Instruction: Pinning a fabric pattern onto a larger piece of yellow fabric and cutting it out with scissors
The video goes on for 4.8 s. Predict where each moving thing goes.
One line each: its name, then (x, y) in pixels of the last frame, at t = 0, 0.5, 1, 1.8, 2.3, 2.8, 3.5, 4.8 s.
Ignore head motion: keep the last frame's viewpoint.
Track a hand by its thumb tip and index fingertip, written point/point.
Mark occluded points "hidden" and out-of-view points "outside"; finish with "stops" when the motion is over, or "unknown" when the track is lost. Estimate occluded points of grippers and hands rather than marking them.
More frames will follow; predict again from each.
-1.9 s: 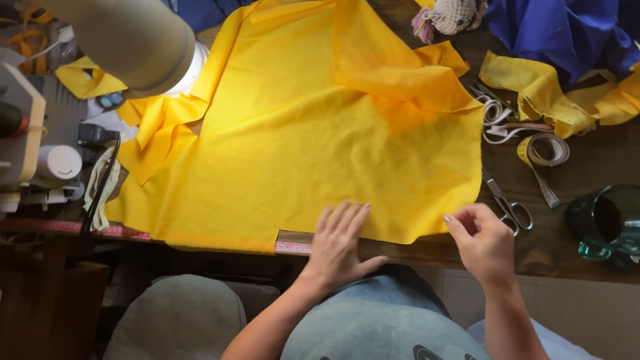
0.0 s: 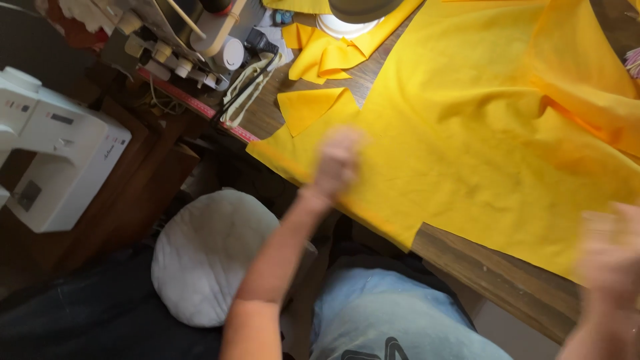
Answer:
large yellow fabric: (475, 135) (447, 133) (432, 121) (475, 139) (478, 130) (488, 134) (465, 130) (463, 145)
triangular yellow fabric scrap: (308, 106) (302, 32) (294, 22) stops
left hand: (354, 154)/(366, 137) (315, 58)/(314, 58) (283, 138)/(263, 132) (359, 134)/(377, 95) (356, 87)/(370, 77) (416, 102)/(440, 83) (368, 94)/(371, 82) (406, 114)/(406, 113)
right hand: (595, 215)/(611, 207) (453, 179)/(491, 153) (349, 200)/(359, 183) (401, 169)/(416, 160) (376, 184)/(383, 186) (412, 194)/(425, 188) (360, 191)/(397, 195) (394, 206)/(396, 205)

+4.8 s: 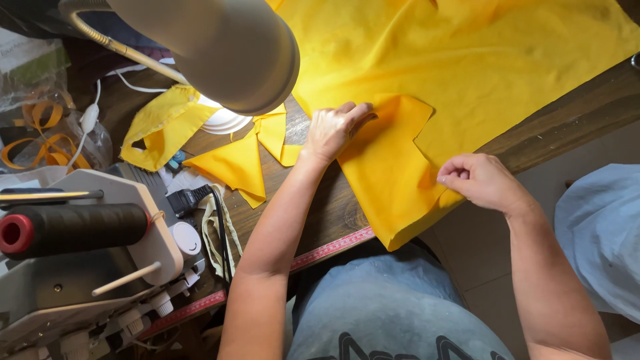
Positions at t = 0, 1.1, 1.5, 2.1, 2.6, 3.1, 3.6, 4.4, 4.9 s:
large yellow fabric: (440, 85) (430, 81) (435, 85) (436, 95) (425, 60) (420, 57) (432, 68) (411, 91) (409, 106)
left hand: (373, 114)/(369, 113) (384, 206)/(357, 188) (421, 240)/(375, 192) (378, 238)/(382, 235) (404, 201)/(379, 190) (377, 199)/(360, 179) (373, 191)/(360, 198) (278, 218)/(268, 205) (342, 222)/(326, 210)
right hand: (447, 181)/(443, 178) (458, 172)/(458, 163) (467, 191)/(464, 181) (464, 194)/(461, 188) (399, 86)/(406, 84) (408, 71)/(415, 58) (300, 150)/(295, 143) (480, 200)/(467, 181) (496, 195)/(484, 194)

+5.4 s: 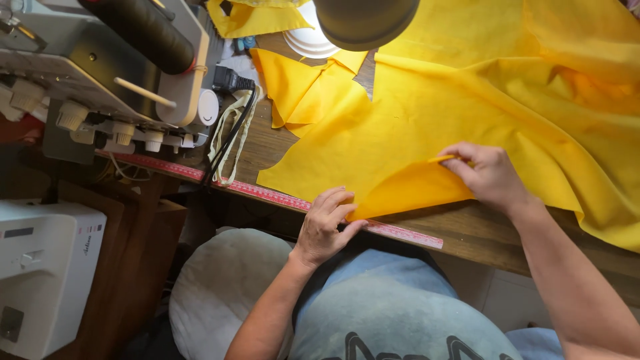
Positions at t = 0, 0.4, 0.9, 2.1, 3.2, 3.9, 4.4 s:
large yellow fabric: (465, 120) (458, 107) (449, 124) (456, 126) (454, 123) stops
left hand: (366, 221)/(353, 210) (353, 193)/(342, 189) (334, 209)/(334, 208) (314, 118)/(323, 96) (303, 167)/(296, 168) (310, 171)/(327, 162) (309, 123)/(322, 97)
right hand: (445, 161)/(438, 161) (451, 135)/(452, 142) (467, 247)/(459, 248) (486, 166)/(519, 127) (409, 221)/(418, 205) (336, 174)/(351, 153) (323, 180)/(318, 166)

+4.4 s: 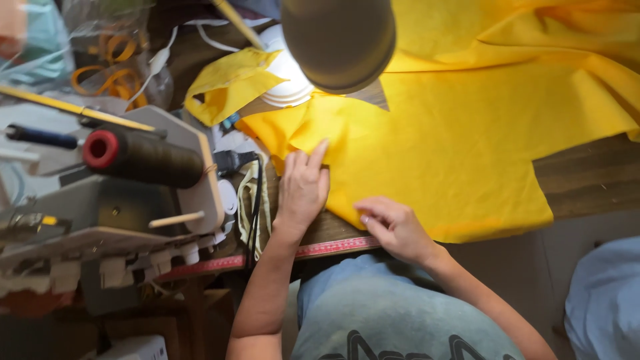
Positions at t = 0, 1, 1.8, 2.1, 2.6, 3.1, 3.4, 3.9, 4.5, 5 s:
large yellow fabric: (460, 115) (459, 135) (451, 124) (454, 121) (453, 123) (454, 122) (466, 117) (477, 115) (459, 114) (443, 120)
left hand: (323, 170)/(325, 143) (347, 254)/(334, 233) (324, 235)/(315, 232) (434, 254)/(440, 234) (434, 254)/(402, 213) (339, 243)/(331, 246) (347, 250)/(332, 251) (386, 171)/(376, 137) (375, 213)/(366, 199) (343, 203)/(328, 207)
right hand: (364, 218)/(353, 208) (556, 229)/(563, 193) (508, 181)/(518, 154) (525, 184)/(528, 182) (506, 170)/(506, 169) (497, 170)/(499, 169) (536, 147)/(533, 147) (558, 167)/(576, 127) (455, 241)/(451, 196) (425, 248)/(421, 201)

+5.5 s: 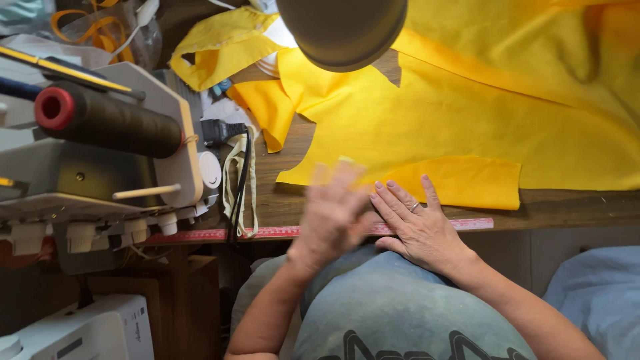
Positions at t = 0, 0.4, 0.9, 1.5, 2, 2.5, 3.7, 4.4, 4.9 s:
large yellow fabric: (460, 110) (442, 111) (435, 115) (439, 116) (439, 114) (456, 114) (462, 119) (461, 140) (470, 152)
left hand: (379, 214)/(372, 192) (379, 237)/(362, 182) (354, 218)/(333, 186) (335, 209)/(325, 212) (333, 210)/(321, 199) (320, 211)/(303, 211) (412, 251)/(403, 214) (383, 238)/(385, 236) (399, 261)/(398, 248)
right hand: (373, 246)/(370, 197) (376, 244)/(375, 196) (384, 244)/(382, 193) (424, 205)/(424, 171) (438, 200)/(444, 166) (488, 197)/(495, 194) (517, 171)/(515, 166) (507, 264)/(502, 266) (518, 268)/(512, 268)

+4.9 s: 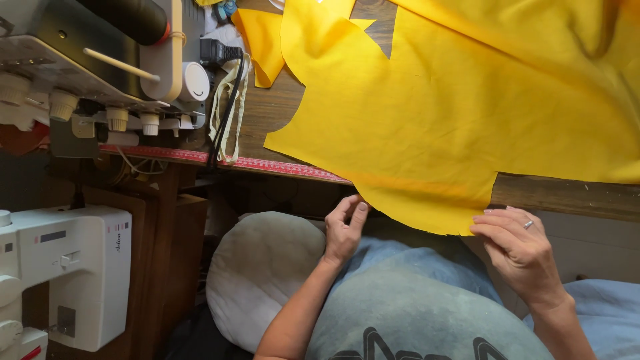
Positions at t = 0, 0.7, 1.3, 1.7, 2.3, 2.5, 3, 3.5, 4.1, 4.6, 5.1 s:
large yellow fabric: (455, 105) (454, 91) (462, 72) (461, 62) (464, 56) (462, 58) (460, 57) (457, 63) (458, 65) (470, 73) (450, 68)
left hand: (364, 205)/(367, 196) (285, 133)/(262, 124) (303, 78)/(290, 62) (296, 97)/(303, 56) (318, 92)/(347, 51) (322, 86)/(349, 47) (320, 94)/(344, 63) (312, 105)/(292, 105) (306, 93)/(301, 80) (300, 99)/(288, 73) (283, 88)/(276, 77)
right hand: (479, 232)/(474, 230) (509, 127)/(512, 95) (520, 82)/(527, 55) (578, 125)/(541, 141) (559, 121)/(525, 144) (554, 117)/(521, 139) (539, 131)/(507, 149) (530, 93)/(521, 85) (474, 136)/(472, 128) (440, 153)/(437, 149) (525, 65)/(538, 42)

